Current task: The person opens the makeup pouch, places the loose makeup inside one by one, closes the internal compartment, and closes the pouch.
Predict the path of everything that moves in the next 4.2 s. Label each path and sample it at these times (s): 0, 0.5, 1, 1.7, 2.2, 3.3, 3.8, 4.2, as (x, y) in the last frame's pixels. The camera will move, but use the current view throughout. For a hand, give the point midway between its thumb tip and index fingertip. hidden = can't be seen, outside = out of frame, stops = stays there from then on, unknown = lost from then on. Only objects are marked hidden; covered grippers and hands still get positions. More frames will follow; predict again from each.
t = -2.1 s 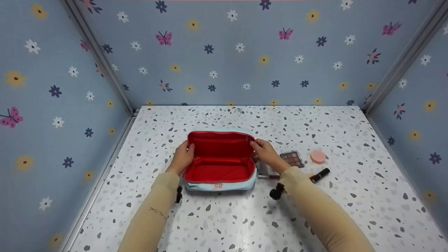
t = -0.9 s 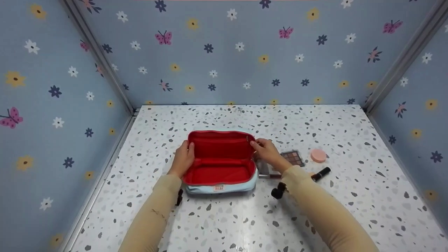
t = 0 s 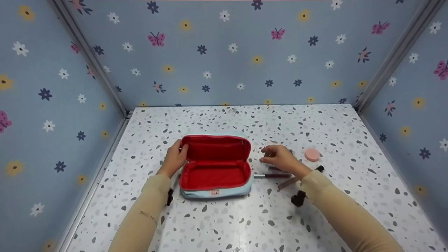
dark lip gloss with silver cap: (272, 176) (272, 176) (267, 177) (267, 172) (265, 162) (253, 153) (246, 147) (240, 144)
right hand: (256, 152) (259, 168) (261, 173) (261, 171) (260, 161) (247, 152) (240, 146) (235, 142)

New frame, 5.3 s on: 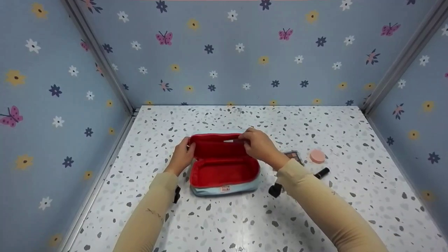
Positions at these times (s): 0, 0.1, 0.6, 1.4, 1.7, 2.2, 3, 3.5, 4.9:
dark lip gloss with silver cap: (237, 141) (235, 141) (231, 143) (230, 140) (226, 142) (222, 144) (218, 149) (219, 153) (219, 153)
right hand: (237, 137) (236, 137) (231, 139) (231, 135) (228, 136) (229, 138) (229, 139) (231, 138) (263, 146)

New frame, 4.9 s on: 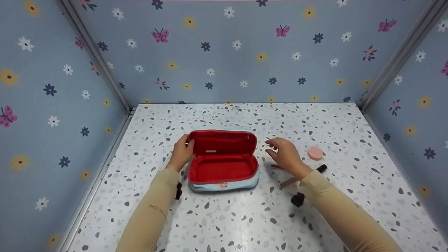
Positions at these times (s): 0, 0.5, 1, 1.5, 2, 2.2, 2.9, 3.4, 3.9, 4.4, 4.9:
slim brown makeup tube with black cap: (282, 167) (282, 167) (282, 167) (282, 167) (286, 169) (286, 168) (286, 167) (284, 155) (278, 149) (271, 145) (259, 140)
right hand: (261, 143) (265, 150) (270, 159) (278, 166) (281, 168) (282, 168) (282, 167) (279, 155) (275, 148) (268, 141) (257, 136)

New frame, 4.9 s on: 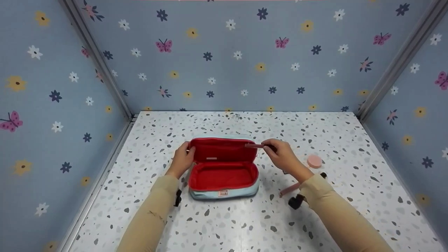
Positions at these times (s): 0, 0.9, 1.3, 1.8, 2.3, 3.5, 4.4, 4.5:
slim brown makeup tube with black cap: (260, 146) (249, 143) (244, 144) (241, 144) (238, 145) hidden hidden hidden
right hand: (257, 143) (244, 139) (237, 141) (235, 139) (235, 140) (230, 146) (247, 146) (251, 146)

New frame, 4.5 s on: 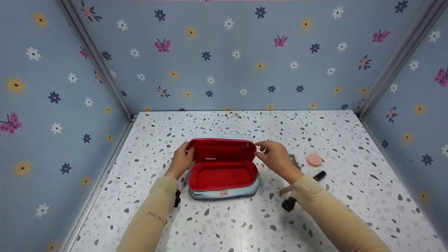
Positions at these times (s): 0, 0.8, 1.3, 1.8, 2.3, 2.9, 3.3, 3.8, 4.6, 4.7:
peach-pink concealer tube: (289, 188) (289, 188) (289, 188) (289, 188) (289, 188) (298, 186) (297, 184) (294, 173) (285, 167) (284, 166)
right hand: (250, 146) (269, 151) (275, 160) (280, 171) (284, 181) (285, 185) (282, 183) (281, 172) (272, 165) (271, 164)

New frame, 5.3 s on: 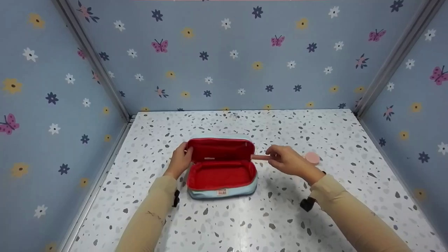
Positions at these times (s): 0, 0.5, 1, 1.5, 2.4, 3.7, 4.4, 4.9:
peach-pink concealer tube: (267, 157) (253, 153) (244, 143) (243, 141) (240, 144) (233, 147) (231, 149) (229, 152)
right hand: (262, 156) (251, 151) (242, 141) (240, 139) (238, 140) (226, 145) stops

